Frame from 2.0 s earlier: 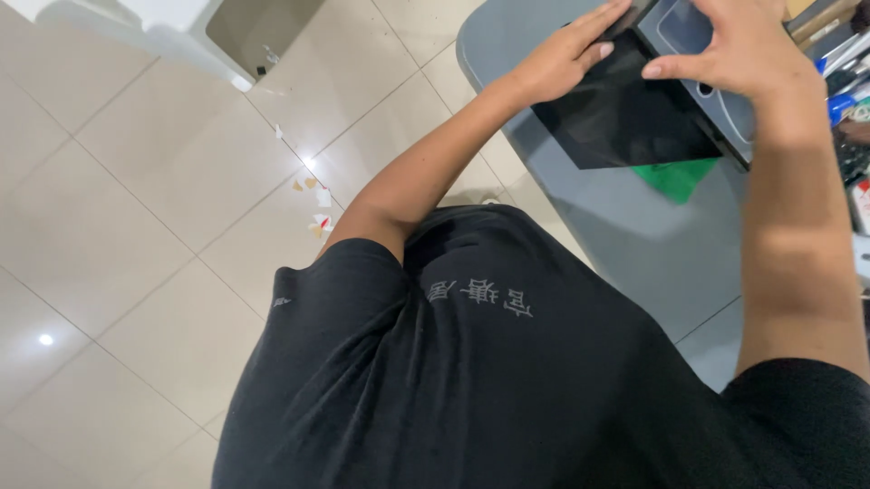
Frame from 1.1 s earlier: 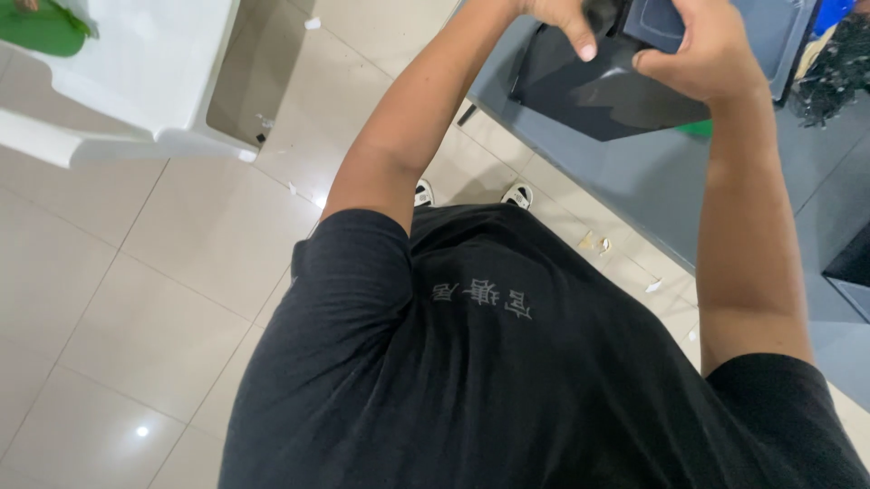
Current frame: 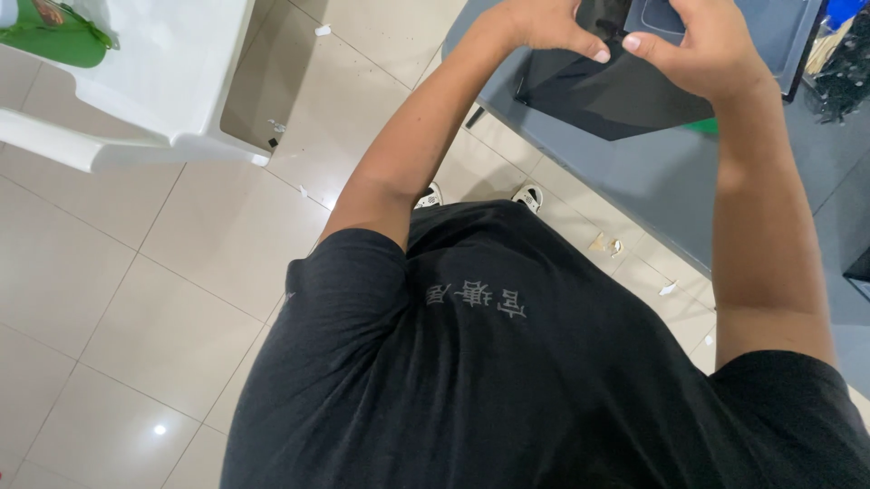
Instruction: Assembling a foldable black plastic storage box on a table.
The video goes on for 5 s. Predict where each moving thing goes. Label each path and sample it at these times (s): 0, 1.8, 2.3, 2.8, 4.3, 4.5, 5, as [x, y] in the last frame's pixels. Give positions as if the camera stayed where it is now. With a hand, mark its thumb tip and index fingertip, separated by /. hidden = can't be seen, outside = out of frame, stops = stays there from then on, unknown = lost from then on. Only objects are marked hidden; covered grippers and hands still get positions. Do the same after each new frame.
black foldable plastic storage box: [659, 65] [650, 105] [648, 107] [647, 100] [588, 62] [584, 58] [589, 109]
right hand: [637, 49]/outside [719, 112]/[731, 93] [697, 98]/[732, 77] [690, 91]/[718, 75] [665, 67]/[685, 54] [669, 43]/[681, 48] unknown

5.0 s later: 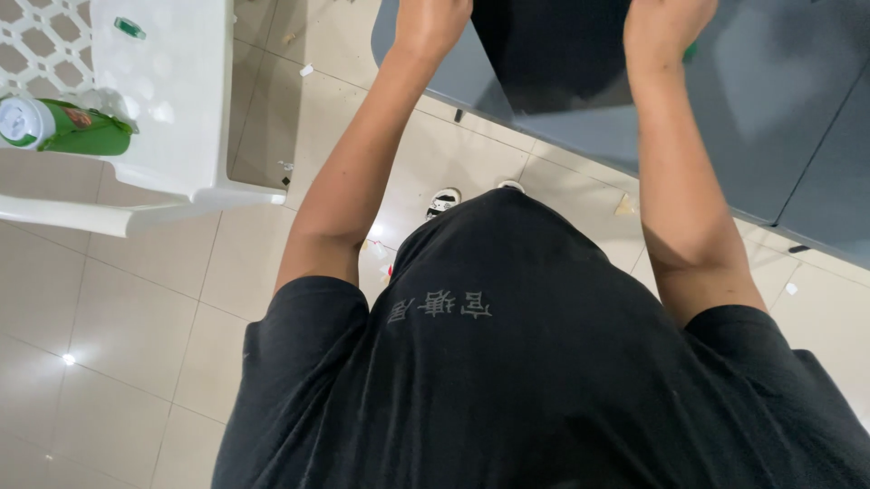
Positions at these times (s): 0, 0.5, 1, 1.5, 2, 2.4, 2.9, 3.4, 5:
black foldable plastic storage box: [554, 85] [573, 123] [562, 124] [555, 118] [569, 124] [575, 124] [566, 128] stops

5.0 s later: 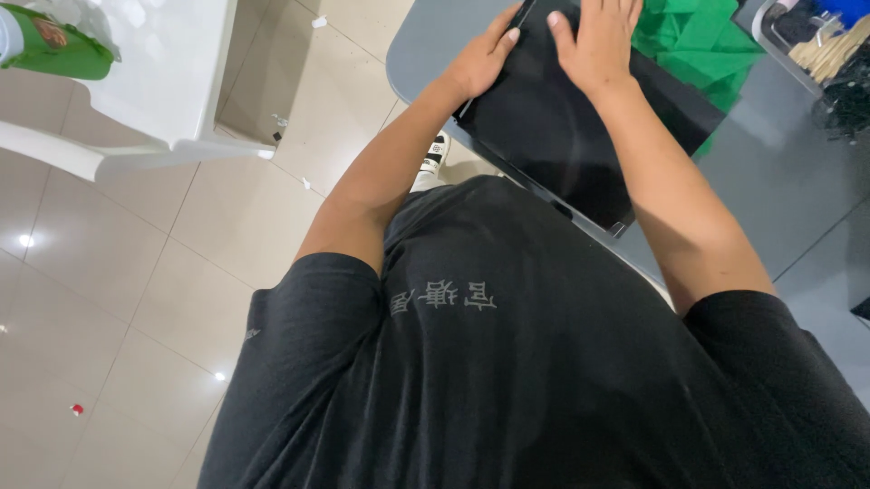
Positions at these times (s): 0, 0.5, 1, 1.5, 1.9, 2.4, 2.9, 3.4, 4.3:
black foldable plastic storage box: [574, 115] [588, 103] [597, 105] [603, 108] [602, 108] [598, 110] [584, 111] stops
left hand: [515, 34]/[517, 3] [510, 31]/[513, 0] [523, 19]/outside outside/[496, 25] [467, 76]/[487, 71] [474, 83]/[488, 65] [479, 95]/[475, 58] [479, 91]/[475, 58] [483, 90]/[479, 71]

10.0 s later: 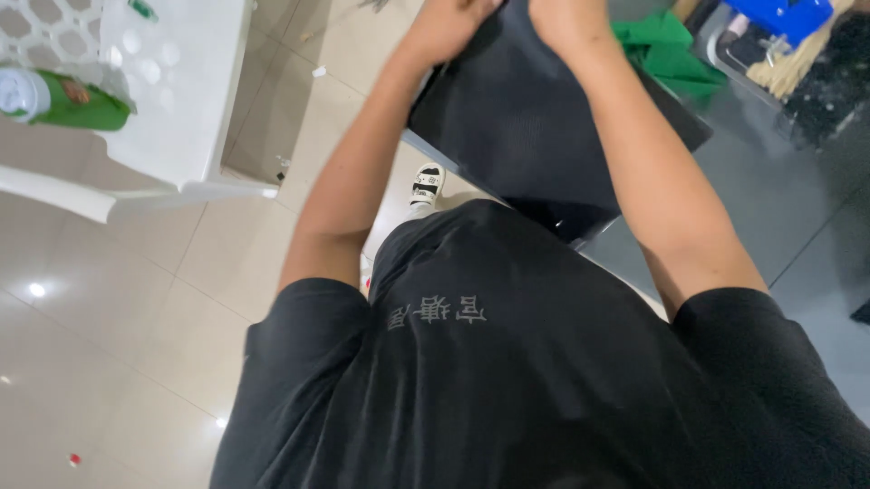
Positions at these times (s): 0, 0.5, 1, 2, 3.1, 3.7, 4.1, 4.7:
black foldable plastic storage box: [537, 115] [529, 128] [531, 138] [536, 140] [534, 127] [540, 123] stops
left hand: [493, 8]/[483, 3] [484, 38]/[481, 6] [477, 56]/[480, 26] [487, 86]/[491, 31] [455, 94]/[460, 52] [479, 97]/[463, 60] [476, 76]/[466, 69] [476, 70]/[470, 65]

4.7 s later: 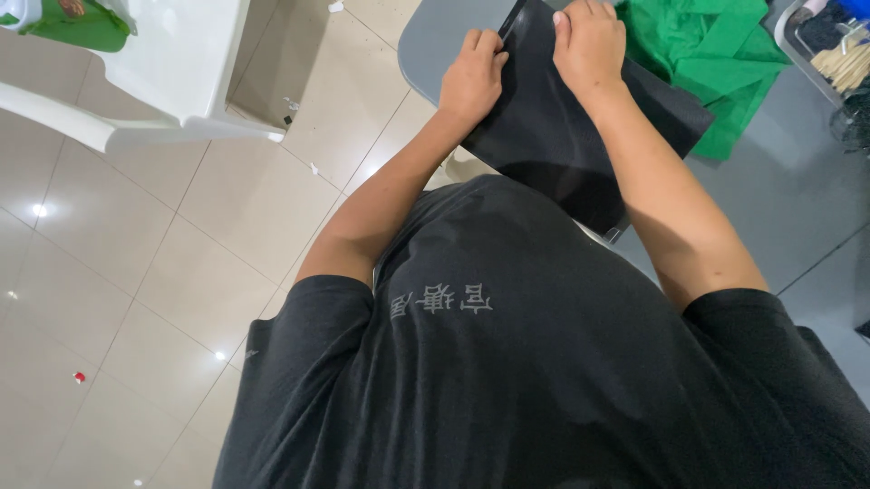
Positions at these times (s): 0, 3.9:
black foldable plastic storage box: [571, 120] outside
left hand: [503, 53]/[497, 48] [521, 33]/outside
right hand: [562, 18]/[566, 20] outside

